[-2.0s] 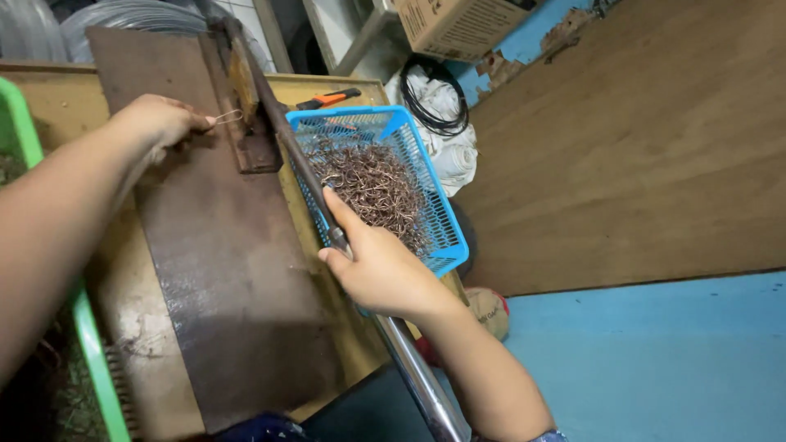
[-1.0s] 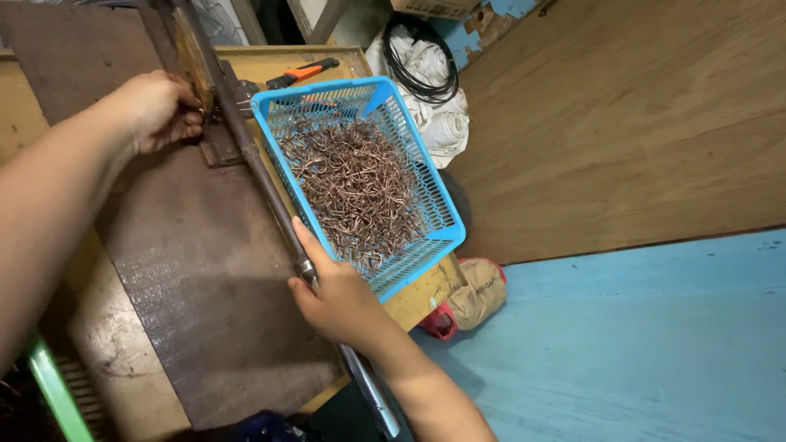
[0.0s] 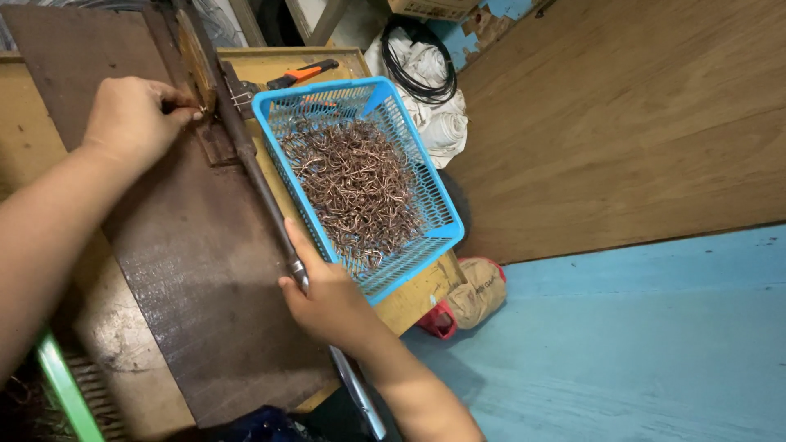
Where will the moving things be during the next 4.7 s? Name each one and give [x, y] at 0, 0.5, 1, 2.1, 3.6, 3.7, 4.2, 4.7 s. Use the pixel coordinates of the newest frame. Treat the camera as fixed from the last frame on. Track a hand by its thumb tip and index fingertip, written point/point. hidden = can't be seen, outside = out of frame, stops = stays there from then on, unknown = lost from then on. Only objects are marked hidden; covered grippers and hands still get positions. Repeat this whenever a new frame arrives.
long metal press lever: [274, 216] [273, 217] [274, 219] [265, 204] [273, 214] [281, 211] [291, 210] [275, 225]
U-shaped copper wire piece: [225, 104] [221, 104] [221, 104] hidden [203, 105] [204, 112] [204, 162] hidden
left hand: [186, 118]/[184, 107] [212, 114]/[189, 74] [346, 224]/[346, 179] [331, 219]/[341, 174] [193, 104]/[188, 105] [192, 109]/[188, 113] [190, 176]/[191, 175] [130, 282]/[118, 300]
right hand: [289, 285]/[290, 220] [287, 285]/[296, 224] [271, 287]/[292, 265] [276, 268]/[289, 270] [279, 276]/[300, 210] [285, 273]/[308, 195] [295, 276]/[312, 188] [290, 287]/[293, 225]

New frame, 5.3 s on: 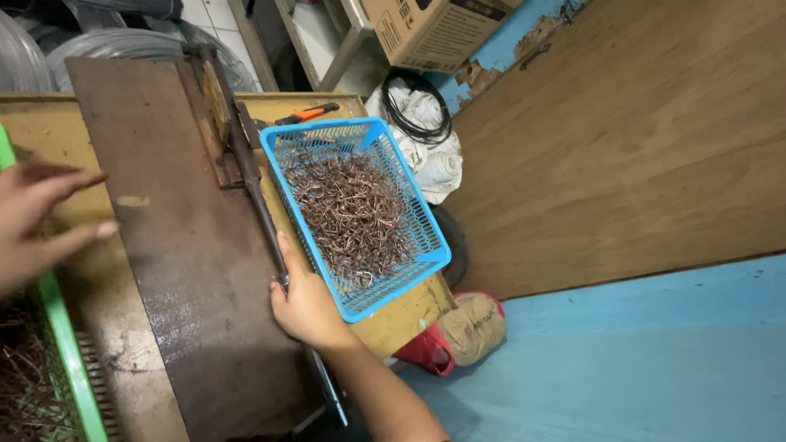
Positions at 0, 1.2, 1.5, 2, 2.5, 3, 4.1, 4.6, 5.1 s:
long metal press lever: [271, 236] [294, 249] [295, 246] stops
left hand: [107, 234]/[98, 173] outside outside outside outside outside outside outside outside
right hand: [279, 288]/[286, 234] [293, 284]/[298, 232] stops

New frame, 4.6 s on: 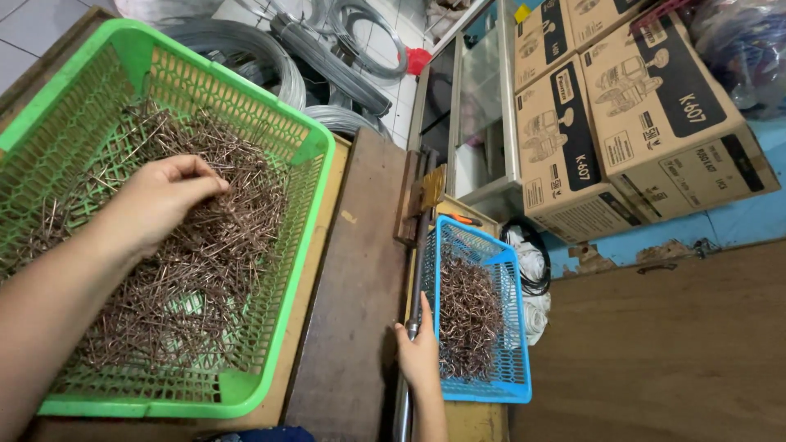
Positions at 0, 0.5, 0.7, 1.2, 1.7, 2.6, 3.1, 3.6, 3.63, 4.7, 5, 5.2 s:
long metal press lever: [416, 298] [417, 300] [416, 299] [417, 300] [415, 297] [409, 297] [446, 275] [465, 271] [465, 271] [462, 278] [451, 279] [435, 283]
U-shaped copper wire piece: [226, 190] [223, 195] [219, 204] [219, 191] [186, 183] [253, 241] [377, 200] [393, 195] [392, 195] [386, 191] [411, 199] [412, 200]
left hand: [216, 185]/[219, 187] [209, 175]/[211, 169] [211, 187]/[209, 186] [195, 174]/[200, 179] [180, 149]/[195, 164] [239, 237]/[263, 222] [366, 196]/[364, 194] [385, 189]/[384, 194] [384, 189]/[382, 194] [383, 177]/[382, 168] [397, 184]/[397, 176] [398, 184]/[400, 175]
right hand: [400, 330]/[423, 295] [399, 331]/[422, 295] [399, 330]/[422, 295] [399, 330]/[422, 295] [398, 328]/[421, 293] [394, 326]/[419, 291] [435, 314]/[452, 275] [458, 307]/[469, 272] [459, 307]/[470, 272] [454, 317]/[464, 280] [440, 321]/[454, 282] [419, 327]/[440, 286]

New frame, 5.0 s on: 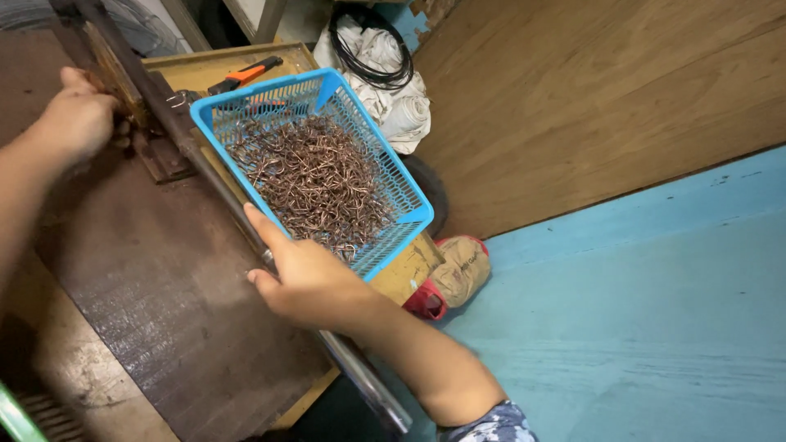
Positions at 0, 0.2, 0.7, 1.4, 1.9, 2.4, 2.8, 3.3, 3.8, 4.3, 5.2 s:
long metal press lever: [241, 215] [236, 224] [241, 236] [243, 229] [246, 236] [243, 234] [242, 228] [243, 242] [240, 232] [237, 216] [234, 239]
U-shaped copper wire piece: [157, 107] [160, 108] [166, 112] [177, 119] hidden hidden hidden hidden [141, 127] hidden hidden
left hand: [108, 105]/[97, 93] [109, 104]/[96, 90] [224, 132]/[214, 88] [312, 236]/[311, 189] [309, 232]/[314, 192] [302, 231]/[309, 192] [302, 228]/[301, 192] [137, 152]/[69, 112] [121, 124]/[112, 118] [137, 224]/[122, 225] unknown
right hand: [261, 278]/[254, 209] [256, 289]/[249, 220] [260, 290]/[259, 228] [248, 298]/[269, 266] [264, 289]/[271, 267] [264, 293]/[272, 278] [263, 284]/[273, 268] [257, 288]/[254, 230] [256, 282]/[250, 220] [248, 269]/[248, 185] [250, 292]/[244, 234]

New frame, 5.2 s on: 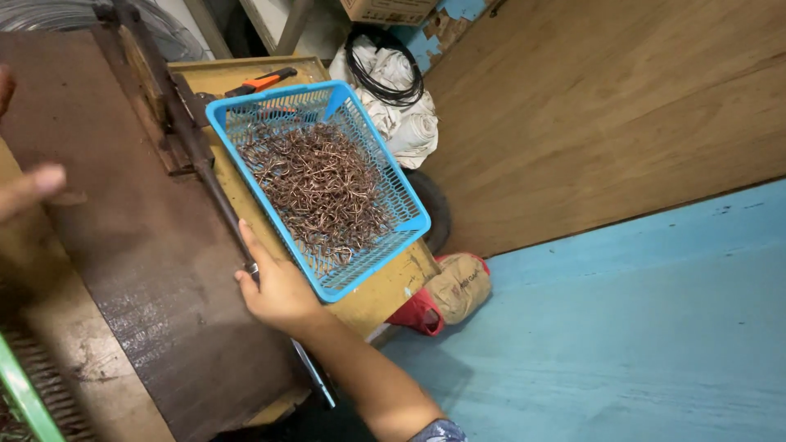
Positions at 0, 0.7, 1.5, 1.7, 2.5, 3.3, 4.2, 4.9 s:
long metal press lever: [233, 225] [269, 237] [266, 227] [268, 232] [264, 232] [257, 232] [242, 220] [233, 212]
U-shaped copper wire piece: hidden hidden hidden hidden outside outside [123, 141] [142, 122]
right hand: [242, 276]/[243, 221] [275, 281]/[275, 227] [275, 270]/[273, 218] [274, 275]/[272, 223] [269, 275]/[269, 224] [264, 276]/[263, 223] [241, 265]/[242, 203] [236, 261]/[242, 200]

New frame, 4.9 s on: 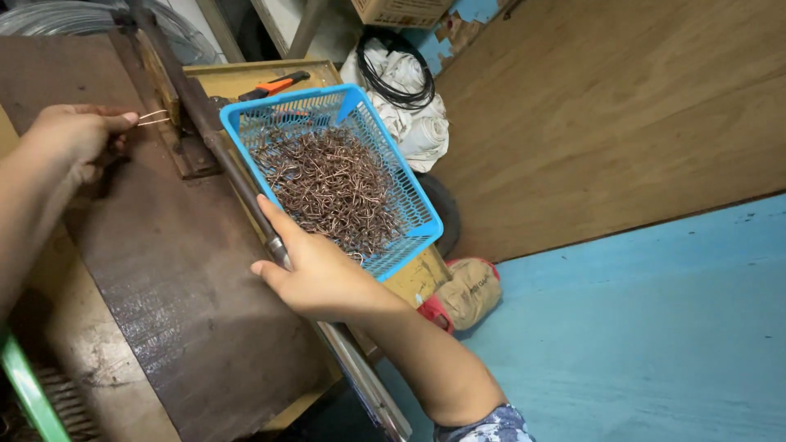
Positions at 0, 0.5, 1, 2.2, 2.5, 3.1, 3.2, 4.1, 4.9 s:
long metal press lever: [258, 215] [256, 222] [254, 221] [254, 233] [246, 231] [255, 229] [253, 227] [251, 224] [252, 233]
U-shaped copper wire piece: [151, 118] [155, 123] [184, 116] [191, 120] [194, 118] [194, 118] [194, 118] hidden hidden
left hand: [125, 116]/[129, 119] [132, 109]/[150, 108] [146, 110]/[152, 101] [149, 136]/[140, 128] [192, 134]/[175, 83] [315, 226]/[317, 192] [315, 227]/[318, 195] [311, 229]/[324, 191] [285, 213]/[283, 181]
right hand: [265, 269]/[265, 201] [264, 281]/[264, 214] [265, 287]/[263, 214] [266, 291]/[264, 227] [262, 289]/[274, 228] [253, 294]/[271, 281] [253, 289]/[269, 274] [272, 281]/[284, 285] [266, 284]/[277, 271]

